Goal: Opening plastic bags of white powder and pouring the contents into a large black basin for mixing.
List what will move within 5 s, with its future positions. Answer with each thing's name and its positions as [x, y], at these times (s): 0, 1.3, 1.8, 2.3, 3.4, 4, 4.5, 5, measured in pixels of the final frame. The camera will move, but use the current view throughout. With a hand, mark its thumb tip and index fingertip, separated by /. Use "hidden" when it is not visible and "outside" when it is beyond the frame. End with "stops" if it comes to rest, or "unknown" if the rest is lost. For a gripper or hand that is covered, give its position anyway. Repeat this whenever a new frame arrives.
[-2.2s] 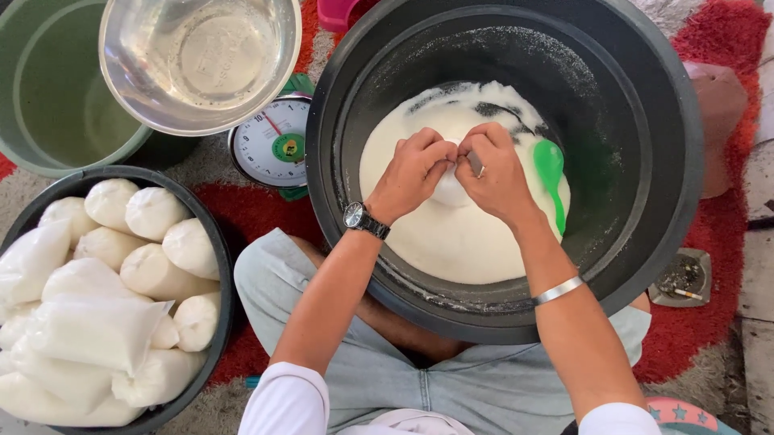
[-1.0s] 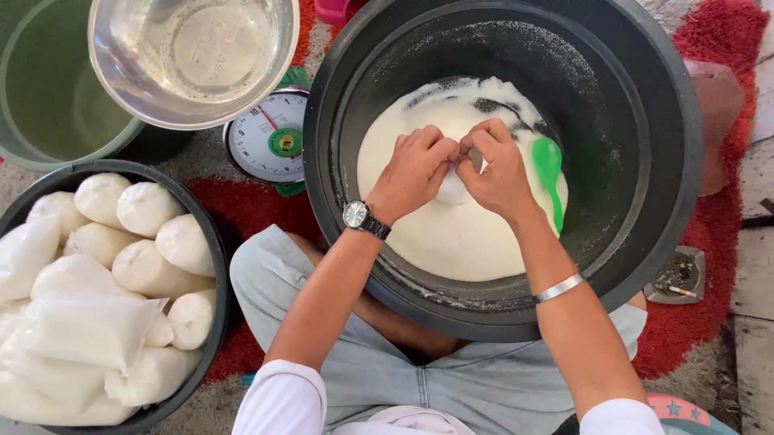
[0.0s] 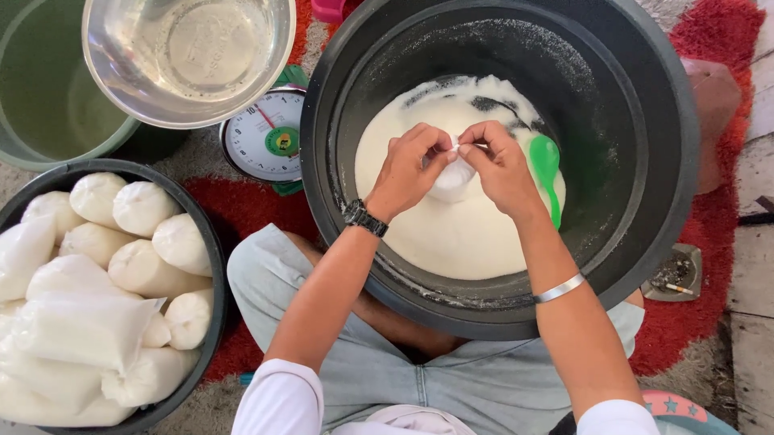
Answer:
left hand: [452, 155]/[449, 153] [447, 145]/[443, 137] [445, 150]/[448, 149] [432, 137]/[437, 135] [445, 149]/[452, 145] [442, 148]/[451, 142] [438, 142]/[443, 139] [473, 157]/[488, 120]
right hand: [465, 149]/[462, 146] [455, 159]/[468, 149] [456, 160]/[464, 157] [469, 157]/[476, 154] [459, 166]/[461, 149] [473, 152]/[470, 144] [483, 145]/[487, 135] [483, 136]/[475, 139]

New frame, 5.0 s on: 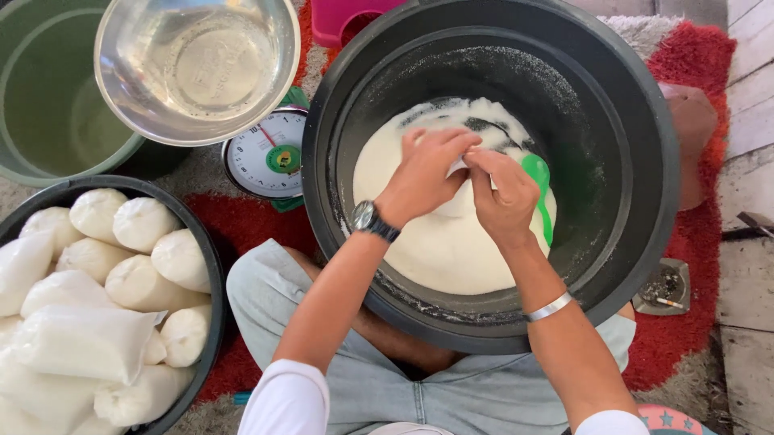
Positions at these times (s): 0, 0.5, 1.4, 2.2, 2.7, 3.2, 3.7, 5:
clear plastic bag of white powder: [457, 193] [470, 183] [475, 147] [567, 146] [568, 143] [577, 142] stops
left hand: [465, 173]/[478, 138] [484, 145]/[482, 153] [441, 104]/[438, 113] [460, 132]/[461, 127] [462, 134]/[462, 129] stops
right hand: [475, 153]/[467, 155] [514, 136]/[524, 129] [530, 139]/[513, 149] [633, 92]/[657, 122] [639, 75]/[663, 111] [656, 78]/[670, 106] [669, 76]/[675, 104] [680, 74]/[679, 110]

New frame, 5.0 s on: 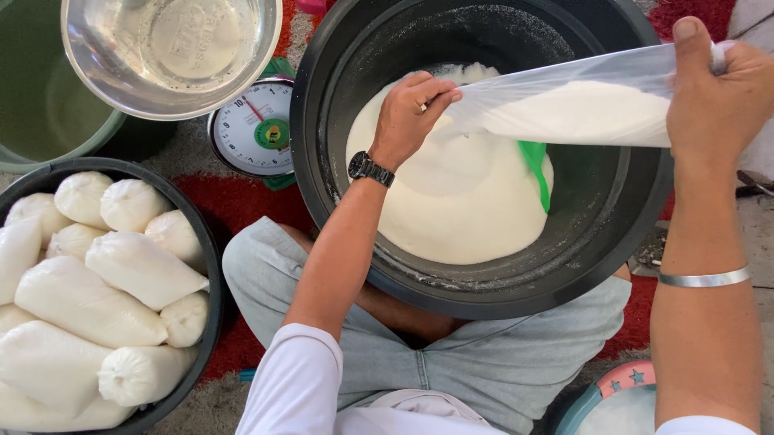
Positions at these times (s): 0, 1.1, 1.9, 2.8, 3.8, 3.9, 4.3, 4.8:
clear plastic bag of white powder: [580, 101] [586, 98] [590, 96] [588, 92] [561, 97] [555, 95] [543, 90] [529, 105]
left hand: [457, 95]/[456, 93] [455, 95]/[453, 91] [456, 96]/[454, 92] [454, 97]/[451, 94] [436, 117]/[436, 119] [432, 120]/[434, 121] [430, 137]/[433, 130] [458, 167]/[466, 104]
right hand: [686, 22]/[684, 63] [690, 12]/[691, 57] [700, 7]/[703, 47] [694, 1]/[698, 48] [616, 59]/[641, 41] [615, 66]/[628, 37] [613, 40]/[605, 23] [589, 50]/[576, 35]

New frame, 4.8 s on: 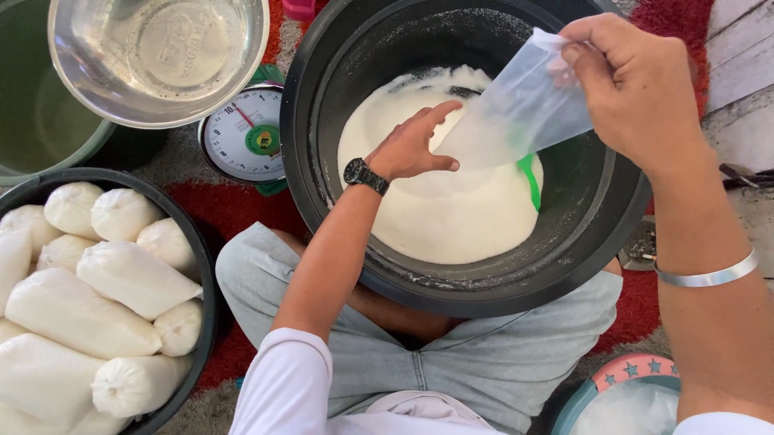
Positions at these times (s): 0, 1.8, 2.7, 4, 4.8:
clear plastic bag of white powder: [135, 278] [135, 278] [109, 269] [417, 150] [413, 149]
left hand: [450, 168]/[457, 106] [422, 124]/[428, 104] [130, 239]/[69, 227] [406, 151]/[412, 133] [400, 140]/[403, 144]
right hand: [575, 53]/[561, 38] [712, 379]/[716, 380] [607, 209]/[607, 197] [403, 184]/[420, 137] [406, 161]/[414, 130]

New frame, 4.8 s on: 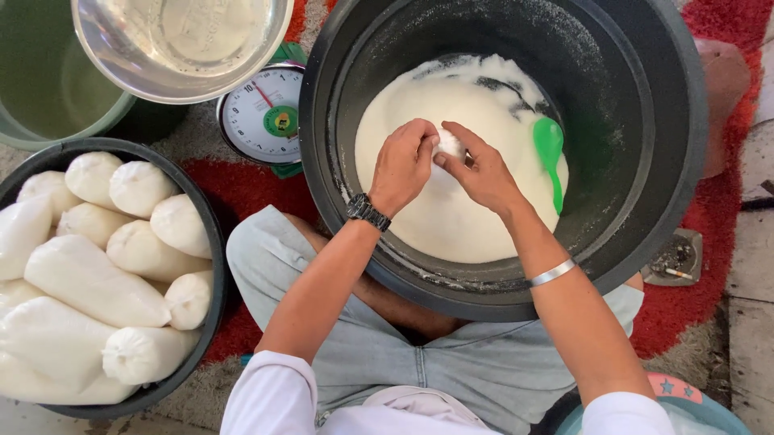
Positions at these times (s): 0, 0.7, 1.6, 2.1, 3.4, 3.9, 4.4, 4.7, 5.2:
clear plastic bag of white powder: [447, 149] [450, 155] [445, 165] stops
left hand: [434, 137]/[436, 141] [433, 152]/[437, 151] [427, 156]/[433, 152] [435, 155]/[439, 150] [439, 159]/[441, 157] [439, 157]/[442, 155] [440, 152]/[447, 153] [439, 151]/[444, 153] [441, 148]/[440, 147]
right hand: [438, 160]/[447, 127] [437, 161]/[449, 147] [447, 152]/[452, 144] [448, 156]/[451, 146] [452, 163]/[452, 155] [451, 160]/[453, 150] [455, 157]/[455, 147] [456, 153]/[453, 148] [466, 150]/[465, 143]

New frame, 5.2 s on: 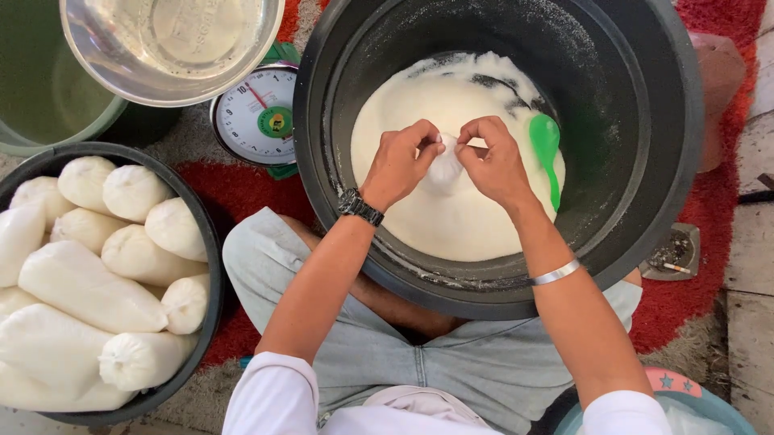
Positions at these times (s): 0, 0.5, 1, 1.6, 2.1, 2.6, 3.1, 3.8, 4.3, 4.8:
clear plastic bag of white powder: [445, 166] [442, 168] [443, 164] [443, 164] [444, 163] [449, 168] [444, 166] [497, 129] [506, 98] [524, 85]
left hand: [438, 147]/[437, 146] [436, 153]/[445, 152] [432, 142]/[433, 144] [434, 150]/[445, 139] [428, 140]/[442, 135] [438, 148]/[445, 145] [434, 139]/[443, 136] [494, 115]/[505, 93] [507, 72]/[514, 58] [460, 56]/[466, 37]
right hand: [463, 148]/[462, 142] [449, 167]/[456, 161] [457, 161]/[459, 155] [459, 158]/[461, 155] [447, 174]/[457, 145] [471, 152]/[460, 147] [467, 149]/[463, 147] [515, 93]/[519, 82] [541, 90]/[506, 114] [550, 85]/[560, 67]

